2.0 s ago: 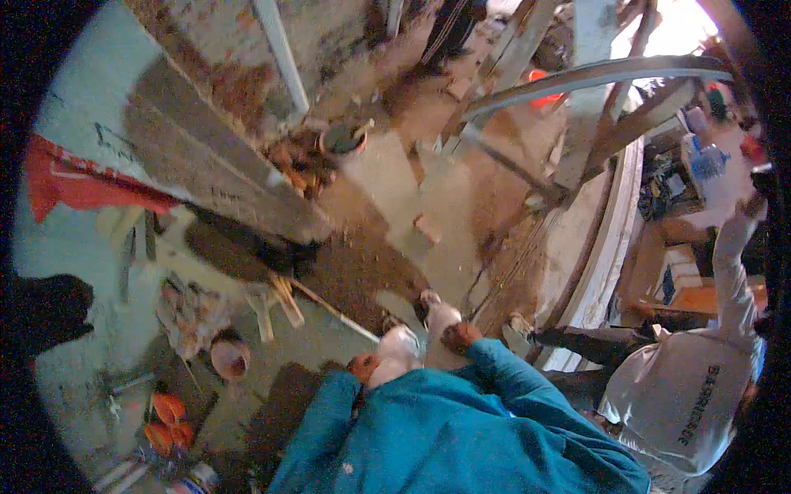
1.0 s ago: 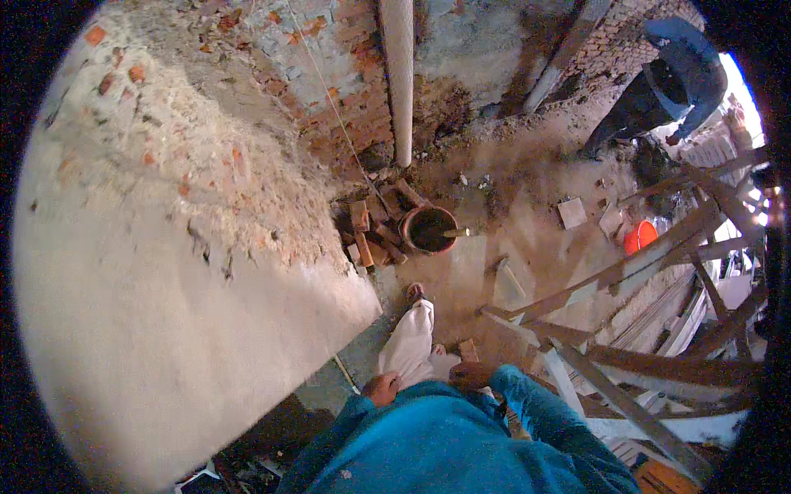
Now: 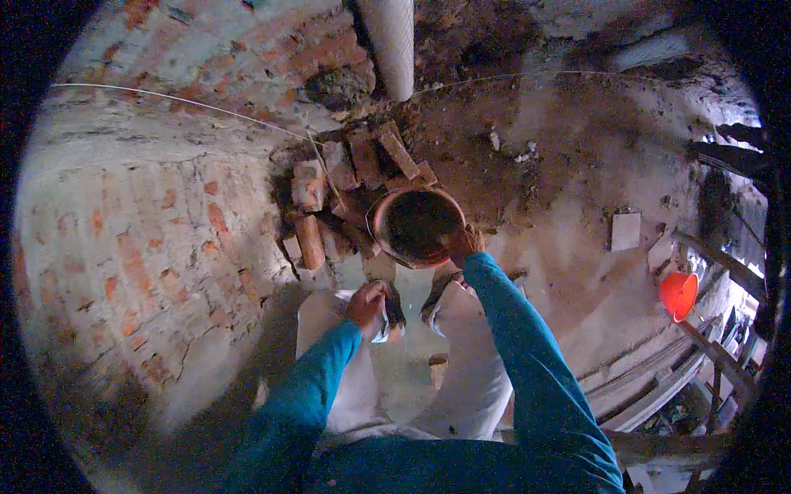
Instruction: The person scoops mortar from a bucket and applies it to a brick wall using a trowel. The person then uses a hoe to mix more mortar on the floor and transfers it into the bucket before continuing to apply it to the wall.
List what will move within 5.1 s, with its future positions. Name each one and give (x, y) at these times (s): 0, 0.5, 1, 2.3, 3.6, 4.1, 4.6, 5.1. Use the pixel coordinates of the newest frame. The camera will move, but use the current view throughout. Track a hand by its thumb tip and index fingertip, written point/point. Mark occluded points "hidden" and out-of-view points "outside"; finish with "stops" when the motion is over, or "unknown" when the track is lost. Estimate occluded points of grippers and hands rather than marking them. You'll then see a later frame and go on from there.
reddish mortar bucket: (418, 227) (419, 227) (431, 222) (431, 222) (430, 226) (430, 228) (436, 232) (437, 229)
wooden-handled trowel: (442, 241) (437, 227) (429, 236) (440, 219) (437, 119) (455, 211) (456, 227) (442, 242)
left hand: (381, 296)/(381, 290) (376, 226)/(377, 229) (390, 220)/(394, 217) (387, 222)/(388, 224) (385, 227)/(392, 229) (389, 226)/(394, 225) (399, 226)/(400, 224) (401, 225)/(401, 229)
right hand: (446, 237)/(450, 229) (453, 230)/(454, 227) (439, 256)/(438, 243) (464, 235)/(469, 225) (482, 108)/(483, 99) (483, 218)/(486, 214) (470, 243)/(477, 242) (460, 259)/(455, 250)

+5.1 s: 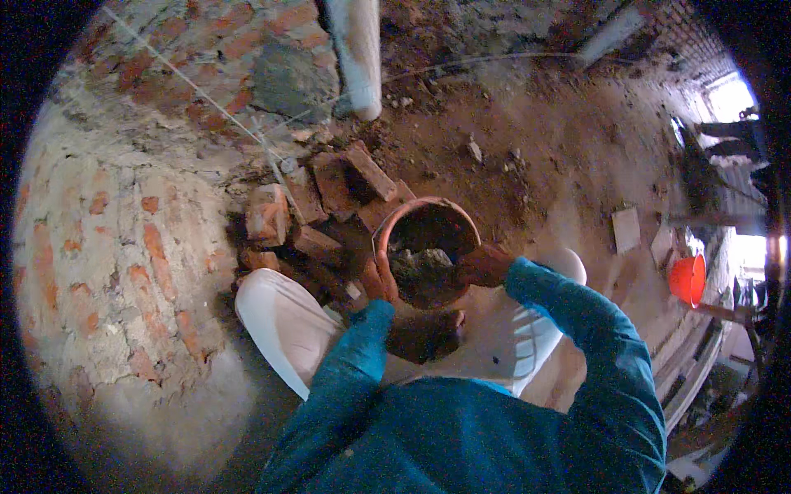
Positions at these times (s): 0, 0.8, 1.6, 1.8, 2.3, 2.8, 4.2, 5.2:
reddish mortar bucket: (426, 252) (411, 254) (416, 257) (416, 257) (417, 258) (413, 258) (433, 250) (410, 252)
wooden-handled trowel: (435, 264) (428, 204) (390, 140) (360, 142) (369, 2) (420, 225) (462, 215) (431, 211)
left hand: (381, 252)/(382, 261) (355, 261)/(360, 262) (363, 263)/(361, 266) (361, 263)/(357, 269) (361, 267)/(364, 271) (362, 261)/(362, 268) (385, 246)/(387, 246) (354, 254)/(355, 259)
right hand: (461, 283)/(453, 274) (469, 214)/(467, 197) (443, 129)/(435, 107) (435, 101)/(421, 91) outside (458, 224)/(442, 206) (493, 235)/(489, 225) (477, 221)/(478, 207)

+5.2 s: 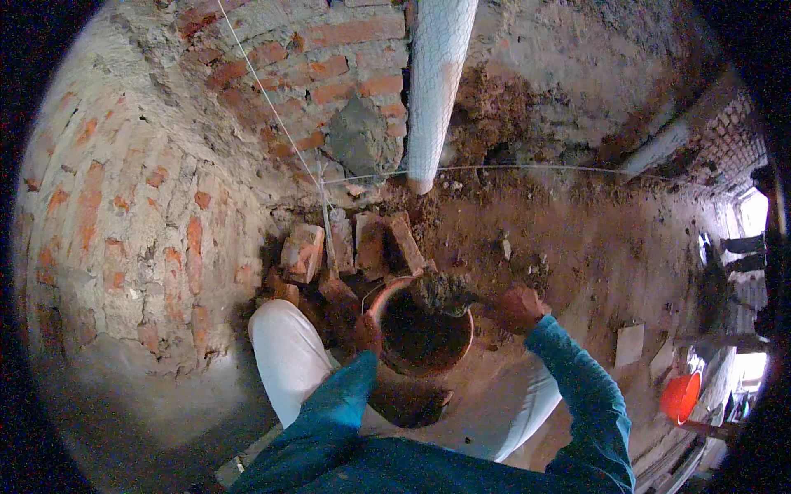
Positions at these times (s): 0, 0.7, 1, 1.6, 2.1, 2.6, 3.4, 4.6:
reddish mortar bucket: (420, 325) (420, 329) (421, 330) (428, 326) (430, 324) (431, 324) (440, 327) (441, 344)
wooden-handled trowel: (450, 295) (464, 232) (437, 90) (450, 308) (419, 137) (424, 106) (462, 308) (511, 348)
left hand: (368, 312)/(368, 315) (366, 315)/(362, 320) (372, 317)/(368, 321) (379, 313)/(379, 316) (381, 309)/(375, 313) (383, 310)/(380, 313) (398, 312)/(394, 311) (410, 328)/(393, 310)
right hand: (488, 315)/(493, 302) (515, 217)/(506, 215) (493, 108)/(495, 104) (478, 317)/(476, 294) (459, 156)/(450, 142) (466, 130)/(463, 115) (488, 329)/(491, 326) (516, 388)/(517, 382)

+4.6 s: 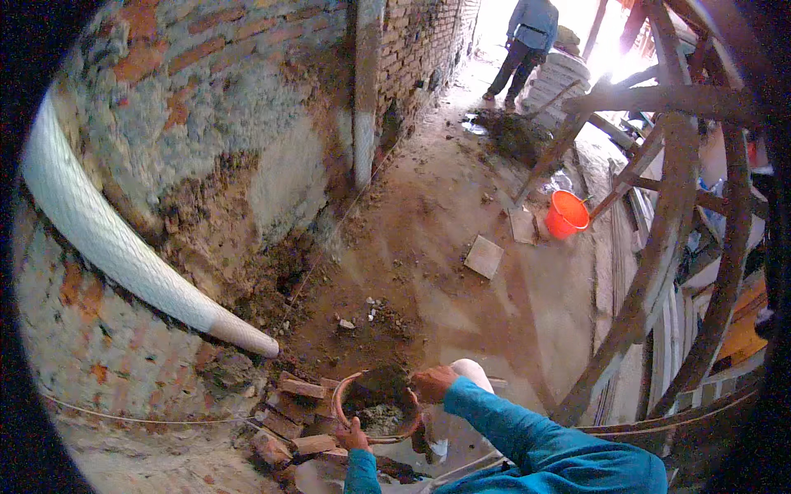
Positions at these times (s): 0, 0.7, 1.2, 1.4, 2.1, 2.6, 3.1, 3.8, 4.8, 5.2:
reddish mortar bucket: (377, 405) (396, 388) (430, 216) (460, 116) (487, 65) (495, 62) (488, 105) (483, 107) (472, 103) (472, 103)
wooden-handled trowel: (392, 382) (472, 332) (501, 150) (516, 109) (516, 82) (513, 80) (504, 114) (479, 136) (481, 103) (444, 73)
left hand: (353, 417)/(338, 418) (345, 407)/(323, 401) (381, 238)/(351, 246) (413, 136)/(392, 142) (465, 78)/(463, 80) (478, 70)/(476, 71) (479, 113)/(476, 114) (474, 108)/(470, 117) (461, 111)/(454, 115) (458, 121)/(450, 125)
right hand: (417, 393)/(417, 388) (519, 399)/(525, 380) (532, 188)/(536, 190) (541, 137)/(543, 138) (518, 82)/(526, 91) (516, 78)/(523, 85) (506, 111)/(512, 116) (480, 136)/(479, 139) (481, 103)/(481, 107) (438, 74)/(439, 77)

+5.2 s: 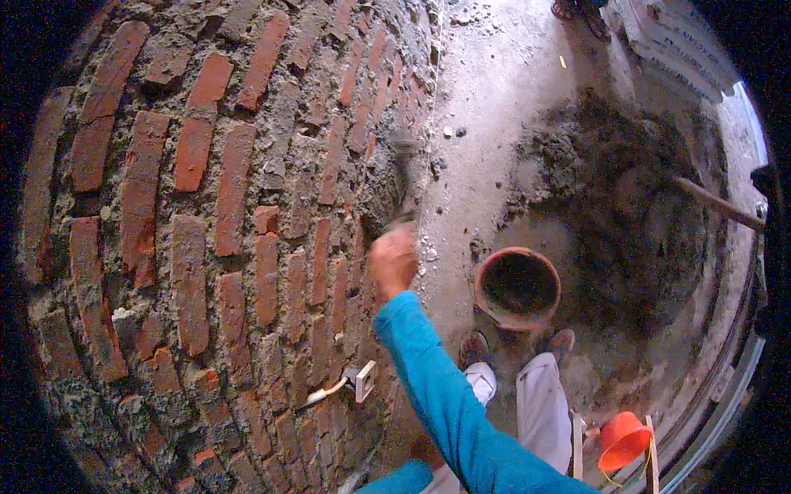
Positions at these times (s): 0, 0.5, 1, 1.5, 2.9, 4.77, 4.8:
wooden-handled trowel: (400, 185) (545, 321) (513, 309) (522, 301) (546, 296) (523, 301) (523, 301)
left hand: (457, 444)/(448, 430) (473, 393)/(462, 379) (487, 300)/(483, 293) (464, 341)/(452, 332) (473, 296)/(466, 287) (468, 305)/(464, 291) (465, 309)/(461, 294)
right hand: (380, 237)/(389, 239) (547, 357)/(554, 344) (513, 324)/(516, 322) (529, 342)/(525, 328) (550, 302)/(551, 297) (525, 338)/(529, 332) (523, 339)/(526, 332)

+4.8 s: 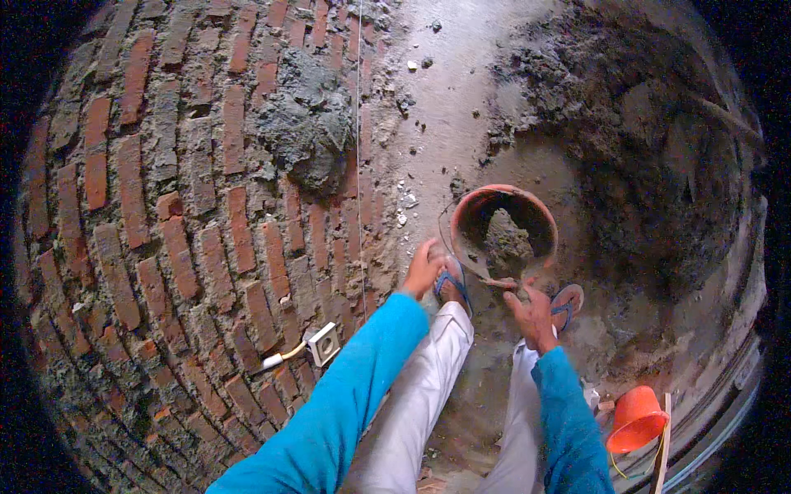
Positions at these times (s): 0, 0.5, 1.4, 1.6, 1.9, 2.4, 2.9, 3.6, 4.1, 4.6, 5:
reddish mortar bucket: (503, 235) (503, 235) (503, 235) (503, 235) (503, 235) (519, 237) (523, 239) (509, 228) stops
wooden-handled trowel: (508, 248) (446, 221) (391, 228) (462, 267) (532, 245) (535, 250) (513, 254) (498, 220) (494, 123) (406, 168) (539, 253)
white guide string: (358, 161) (358, 161) (339, 152) (350, 153) (359, 170) (359, 170) (359, 170) (359, 170) (340, 105) (334, 97) (358, 122)
left hand: (442, 258)/(438, 241) (377, 329)/(365, 309) (346, 262)/(350, 262) (359, 260)/(361, 261) (399, 269)/(384, 249) (476, 257)/(470, 246) (481, 257)/(469, 240) (376, 242)/(360, 223) (348, 226)/(350, 227) (339, 235)/(342, 232) (370, 229)/(361, 214)
right hand: (506, 296)/(514, 286) (431, 280)/(439, 277) (368, 267)/(375, 268) (435, 311)/(446, 309) (540, 270)/(546, 267) (543, 278)/(549, 272) (518, 293)/(522, 280) (493, 272)/(501, 255) (462, 177)/(464, 174) (385, 217)/(392, 215) (534, 307)/(547, 292)

